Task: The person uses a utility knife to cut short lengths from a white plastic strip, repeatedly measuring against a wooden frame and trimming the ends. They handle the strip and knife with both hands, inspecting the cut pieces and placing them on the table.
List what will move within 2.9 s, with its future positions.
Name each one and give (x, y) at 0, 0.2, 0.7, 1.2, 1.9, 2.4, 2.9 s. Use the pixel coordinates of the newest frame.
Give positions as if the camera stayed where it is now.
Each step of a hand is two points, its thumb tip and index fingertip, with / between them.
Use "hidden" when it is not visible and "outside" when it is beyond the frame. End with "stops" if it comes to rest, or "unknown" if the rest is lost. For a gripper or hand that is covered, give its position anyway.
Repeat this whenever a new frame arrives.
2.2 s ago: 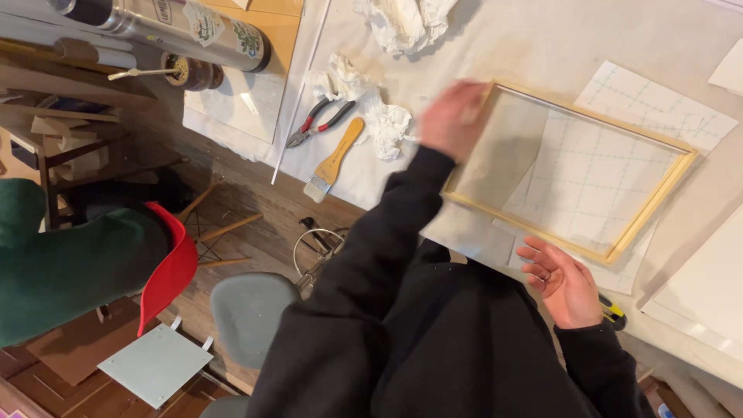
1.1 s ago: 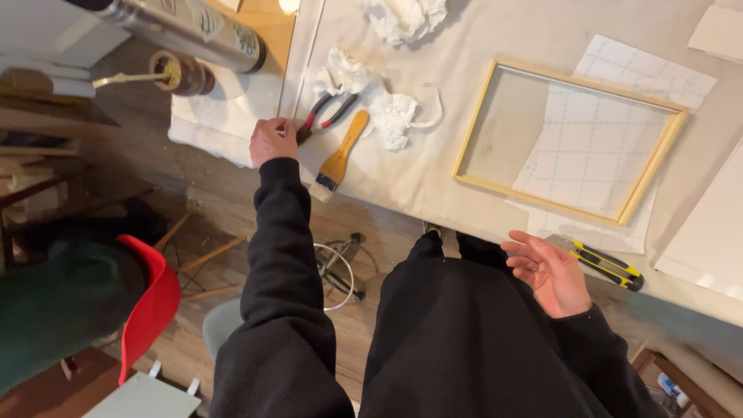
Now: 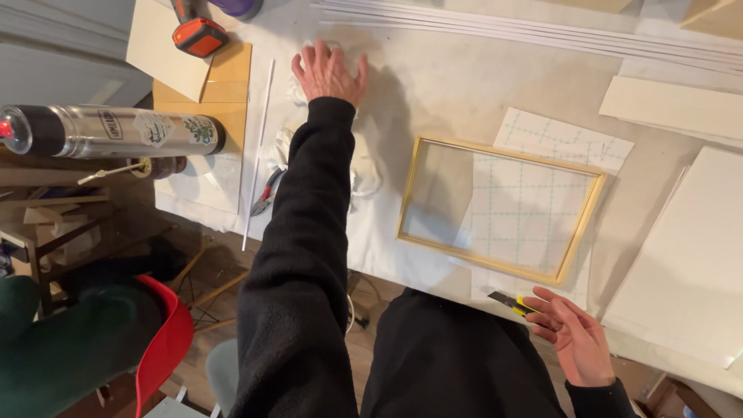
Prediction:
long white plastic strip: hidden hidden hidden hidden (566, 61) (595, 45) (399, 152)
left hand: (360, 61)/(337, 54) (379, 46)/(375, 37) (408, 48)/(416, 34) (415, 40)/(423, 30) (424, 53)/(424, 50) (429, 38)/(441, 29) (331, 171)/(337, 152)
right hand: (562, 303)/(540, 290) (567, 302)/(545, 290) (576, 306)/(554, 293) (575, 308)/(553, 293) (587, 320)/(564, 306) (612, 264)/(623, 238) (497, 158)/(494, 127)

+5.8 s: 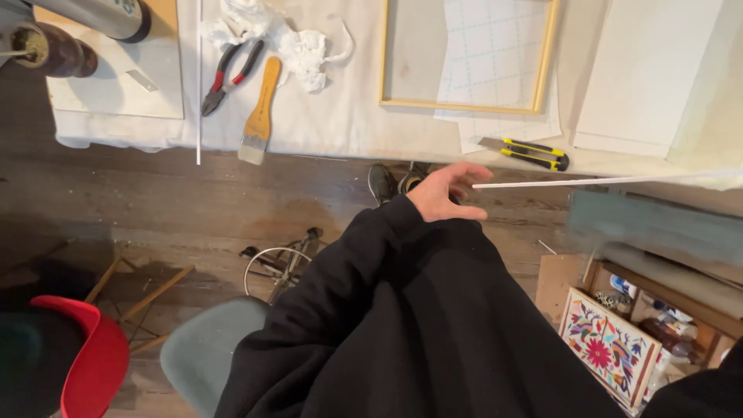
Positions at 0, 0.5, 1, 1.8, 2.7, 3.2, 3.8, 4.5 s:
long white plastic strip: (615, 180) (571, 151) (520, 137) (499, 123) (476, 109) (482, 111) (495, 116) (529, 112)
left hand: (481, 215)/(487, 177) (471, 168)/(475, 154) (402, 126)/(404, 121) (377, 114)/(380, 115) (346, 123)/(338, 98) (345, 121)/(342, 110) (347, 116)/(343, 113) (346, 115)/(342, 110)

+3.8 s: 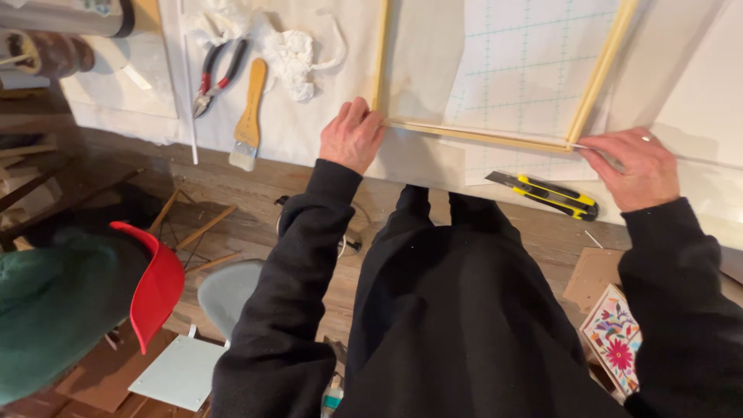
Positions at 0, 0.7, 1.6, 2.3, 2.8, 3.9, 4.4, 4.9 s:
long white plastic strip: (557, 143) (603, 146) (581, 147) (568, 138) (569, 139) (610, 146) stops
yellow and black utility knife: (548, 195) (548, 195) (548, 195) (548, 195) (548, 195) (565, 186) (560, 193) outside
left hand: (379, 126)/(375, 124) (379, 124)/(373, 121) (385, 124)/(378, 122) (383, 129)/(377, 119) (445, 134)/(440, 130) (540, 138)/(545, 141) (537, 137)/(552, 138) (542, 138)/(552, 140)
right hand: (583, 152)/(587, 147) (512, 148)/(516, 129) (572, 156)/(571, 146) (568, 148)/(571, 140) (567, 147)/(567, 138) (558, 205)/(568, 177) (558, 216)/(570, 187) (734, 283)/outside

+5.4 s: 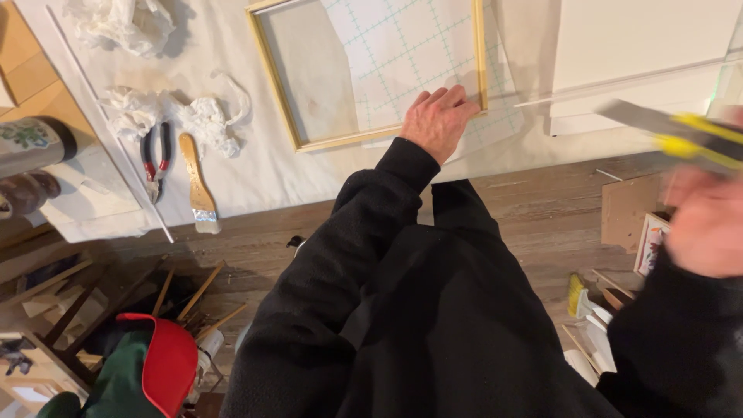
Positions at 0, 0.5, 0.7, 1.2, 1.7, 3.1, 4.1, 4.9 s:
long white plastic strip: (520, 104) (524, 104) (526, 103) (528, 101) (527, 100) (522, 145) (490, 151) (490, 151)
yellow and black utility knife: (588, 167) (504, 180) (504, 174) (509, 169) (505, 169) (505, 211) (474, 200) (472, 198)
left hand: (456, 117)/(471, 114) (462, 118)/(476, 113) (464, 117)/(477, 112) (465, 117)/(481, 110) (461, 116)/(476, 110) (447, 169)/(461, 154) (447, 179)/(464, 152) (445, 181)/(463, 154)

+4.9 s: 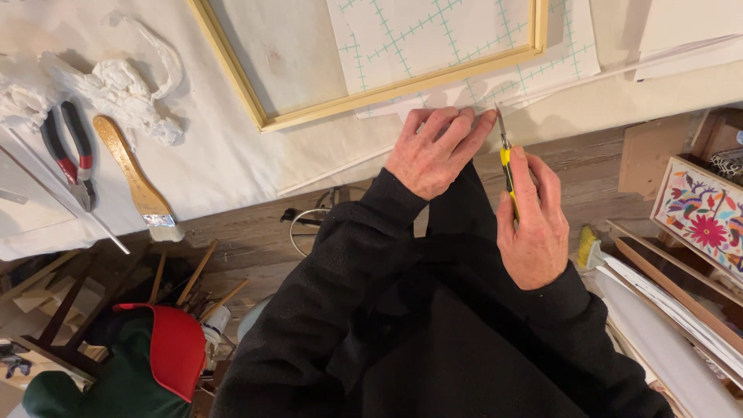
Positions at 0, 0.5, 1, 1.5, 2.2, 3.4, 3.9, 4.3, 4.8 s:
long white plastic strip: (528, 100) (525, 101) (538, 98) (544, 99) (553, 102) (649, 105) stops
yellow and black utility knife: (507, 170) (507, 168) (507, 158) (505, 155) (504, 156) (543, 85) (539, 68) (538, 64) (553, 63)
left hand: (466, 146)/(491, 108) (464, 144)/(489, 108) (469, 145)/(490, 111) (467, 144)/(488, 111) (468, 145)/(489, 113) (445, 119)/(452, 96) (438, 116)/(447, 77) (432, 122)/(443, 86) (436, 118)/(445, 86)
right hand: (507, 197)/(517, 148) (508, 197)/(518, 148) (504, 195)/(520, 151) (505, 195)/(518, 150) (505, 194)/(517, 151) (507, 93)/(537, 69) (506, 68)/(538, 47) (516, 76)/(542, 53) (533, 81)/(564, 34)

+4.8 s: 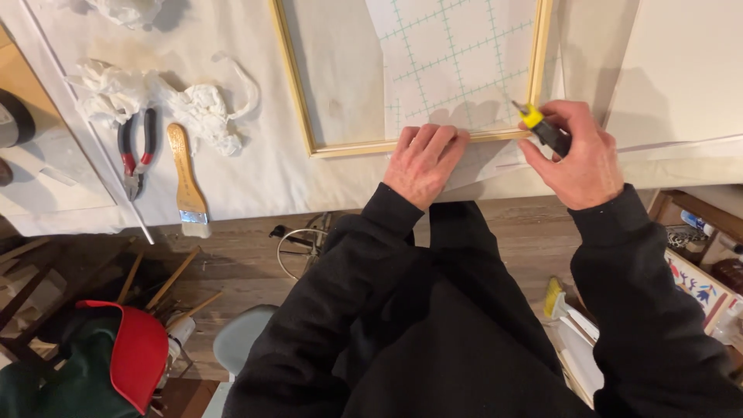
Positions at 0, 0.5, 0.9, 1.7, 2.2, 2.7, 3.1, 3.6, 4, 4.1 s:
short white plastic strip piece: (389, 144) (419, 143) (413, 141) (425, 142) (437, 139) (441, 130) (471, 158) (337, 345) (285, 390) (285, 403)
yellow and black utility knife: (543, 129) (536, 127) (536, 122) (534, 110) (526, 107) (553, 103) (635, 133) (472, 296) (385, 396) outside
left hand: (450, 155)/(463, 131) (352, 162)/(348, 150) (314, 160)/(308, 157) (400, 146)/(398, 147) (428, 139)/(421, 141) (430, 138)/(424, 141) (446, 173)/(447, 177) (376, 332)/(367, 296) (291, 411)/(279, 368) outside/(282, 383)
right hand: (527, 140)/(553, 110) (519, 140)/(542, 116) (517, 136)/(545, 115) (517, 125)/(537, 90) (514, 127)/(528, 91) (525, 122)/(550, 94) (549, 148)/(596, 129) (404, 313)/(445, 282) (375, 399)/(348, 359) (365, 413)/(333, 387)

